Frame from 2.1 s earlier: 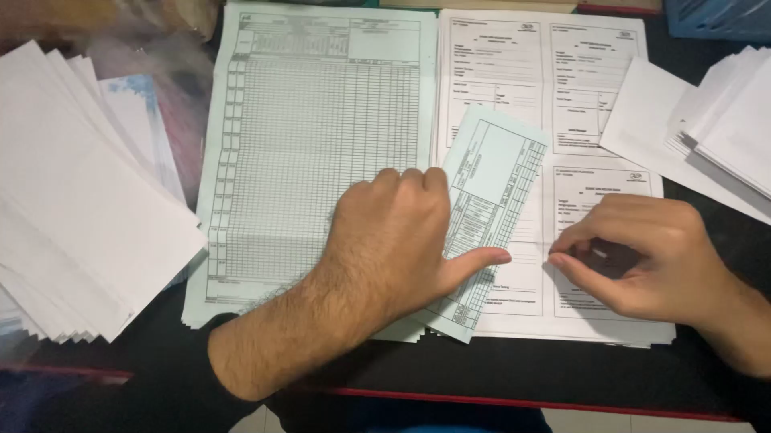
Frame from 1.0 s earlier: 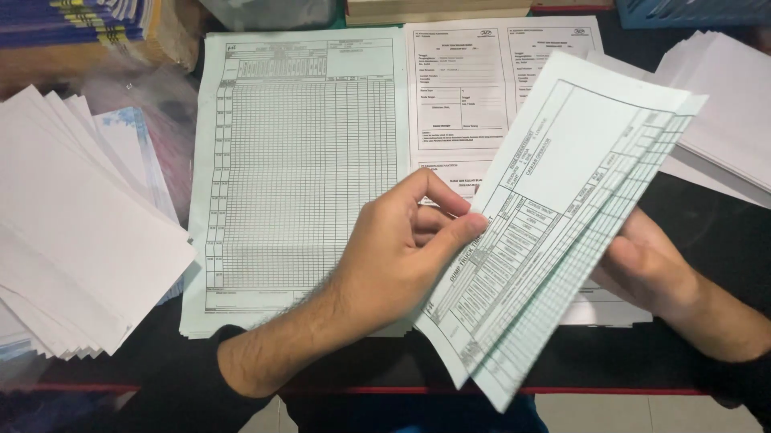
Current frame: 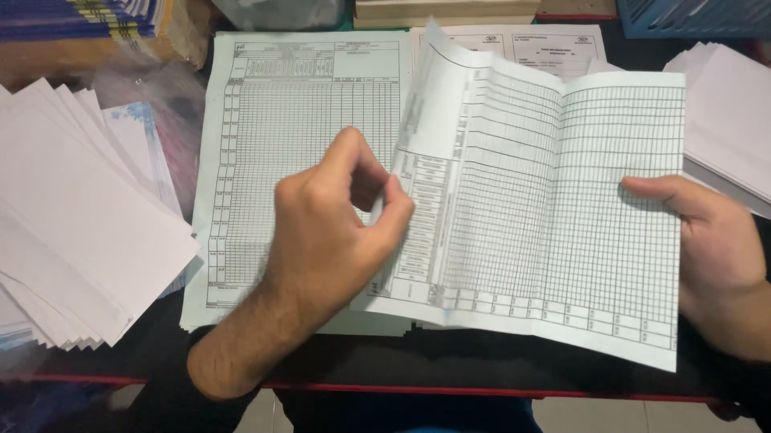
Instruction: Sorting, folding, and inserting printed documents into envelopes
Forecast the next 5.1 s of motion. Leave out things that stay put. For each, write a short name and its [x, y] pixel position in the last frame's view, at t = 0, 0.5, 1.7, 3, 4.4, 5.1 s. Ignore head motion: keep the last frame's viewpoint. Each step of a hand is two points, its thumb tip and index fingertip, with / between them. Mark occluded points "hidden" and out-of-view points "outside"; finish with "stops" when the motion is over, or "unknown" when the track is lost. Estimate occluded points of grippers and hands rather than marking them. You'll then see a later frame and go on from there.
green time sheet: [530, 204] [552, 193] [458, 201] [438, 194] [443, 193] [412, 178]
left hand: [393, 184]/[384, 191] [383, 189]/[368, 188] [518, 338]/[530, 267] [489, 361]/[502, 312] [469, 354]/[429, 246] [394, 324]/[330, 254]
right hand: [636, 183]/[614, 184] [758, 125]/[642, 140] [573, 205]/[567, 163] [507, 196]/[535, 160] [456, 226]/[458, 191] [432, 237]/[411, 202]

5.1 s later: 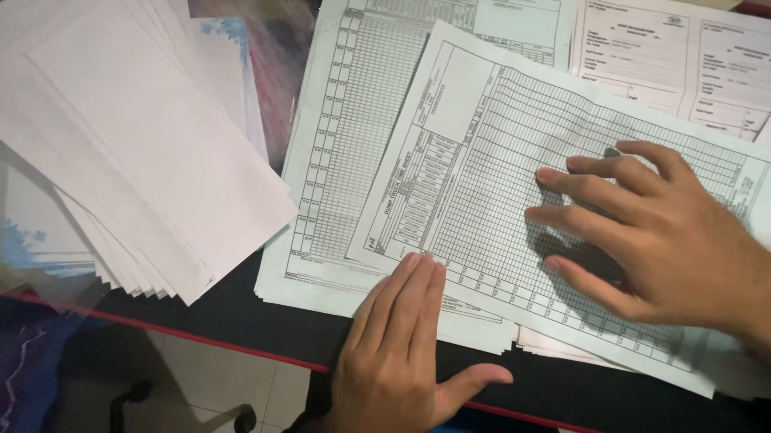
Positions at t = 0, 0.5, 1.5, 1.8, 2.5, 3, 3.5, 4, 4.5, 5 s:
green time sheet: [572, 207] [556, 203] [553, 205] [562, 208] [556, 211] [573, 214] [575, 219] [572, 211] [567, 210] [576, 215]
left hand: [518, 376]/[441, 270] [511, 366]/[432, 279] [501, 355]/[427, 281] [494, 346]/[428, 283] [486, 345]/[428, 287] [474, 310]/[452, 256] [520, 247]/[545, 141] [524, 257]/[546, 139] [526, 260]/[550, 138] [528, 255]/[547, 132]
right hand: [551, 266]/[533, 220] [495, 299]/[432, 238] [524, 138]/[497, 63] [512, 292]/[480, 209] [610, 301]/[631, 164] [578, 296]/[618, 171] [544, 288]/[554, 173] [565, 294]/[571, 186] [578, 295]/[587, 191] [578, 298]/[590, 189]

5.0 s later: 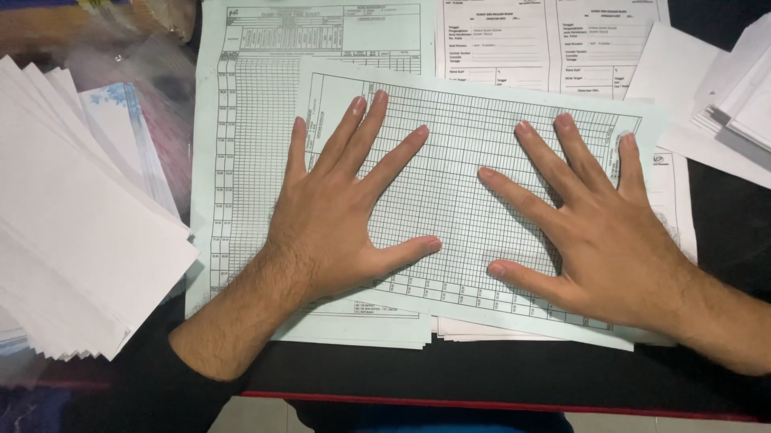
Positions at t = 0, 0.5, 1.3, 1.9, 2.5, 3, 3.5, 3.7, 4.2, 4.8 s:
green time sheet: [472, 198] [465, 197] [460, 201] [464, 206] [456, 212] [438, 189] [425, 174] [414, 162] [339, 166] [328, 177]
left hand: [439, 244]/[425, 126] [437, 245]/[423, 129] [436, 254]/[422, 128] [412, 262]/[385, 141] [381, 283]/[377, 184] [171, 187]/[156, 109] [335, 339]/[307, 200] [348, 422]/[331, 201] [380, 277]/[296, 163] [370, 271]/[297, 158]
right hand: [494, 276]/[482, 171] [486, 275]/[471, 176] [542, 322]/[546, 177] [556, 275]/[560, 163] [516, 131]/[522, 92] unknown

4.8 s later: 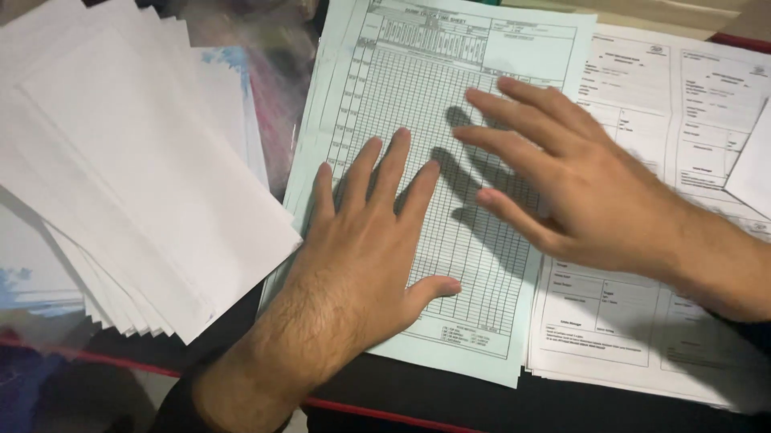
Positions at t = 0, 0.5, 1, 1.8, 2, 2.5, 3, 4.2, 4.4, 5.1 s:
green time sheet: [440, 186] [440, 188] [433, 175] [435, 173] [440, 173] [434, 167] stops
left hand: [459, 286]/[428, 162] [473, 262]/[418, 135] [388, 86]/[329, 8] [436, 174]/[431, 63] [437, 196]/[434, 67] [418, 266]/[429, 62] [394, 273]/[411, 70] [417, 287]/[462, 83] [414, 287]/[465, 88] [408, 287]/[478, 87]
right hand: [479, 202]/[454, 130] [473, 166]/[458, 96] [504, 155]/[516, 83] [489, 170]/[499, 84] [491, 167]/[491, 84] [466, 273]/[477, 83] [481, 292]/[478, 94] [492, 296]/[465, 95] [492, 297]/[467, 94] [506, 281]/[516, 148]

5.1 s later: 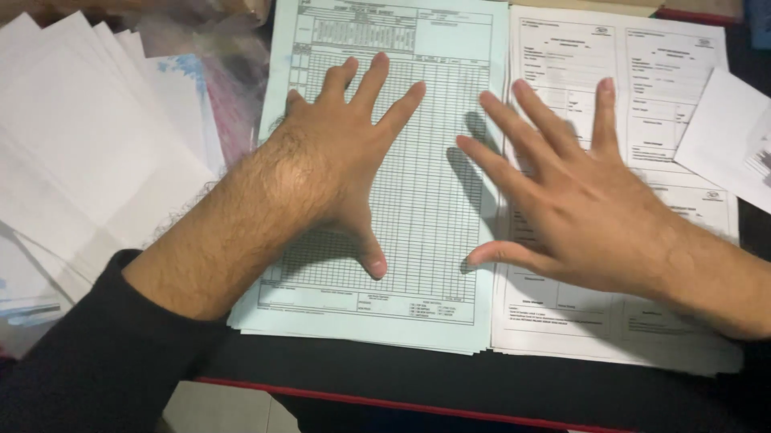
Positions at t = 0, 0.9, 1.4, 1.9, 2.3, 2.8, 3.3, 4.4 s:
white envelope: hidden outside outside outside outside outside outside [619, 203]
left hand: [380, 282]/[420, 82] [532, 263]/[567, 99] [513, 276]/[562, 99] [544, 290]/[597, 104] [545, 290]/[597, 105] [506, 292]/[650, 104] [494, 289]/[603, 104] [617, 222]/[627, 91]
right hand: [466, 262]/[458, 134] [559, 173]/[590, 80] [622, 306]/[640, 109] [621, 323]/[640, 109] [638, 338]/[659, 179] [767, 402]/[757, 320] outside [755, 214]/[686, 186]

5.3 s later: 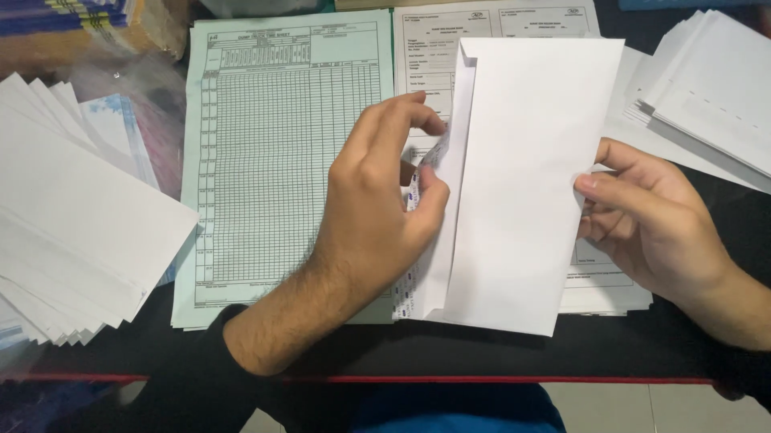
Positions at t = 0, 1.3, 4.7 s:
white envelope: [530, 186] [601, 172] [4, 200]
folded white TOP form: hidden [450, 199] [365, 183]
left hand: [421, 167]/[437, 130] [431, 159]/[423, 182] [316, 273]/[268, 203]
right hand: [584, 181]/[566, 178] [642, 135]/[627, 138] unknown

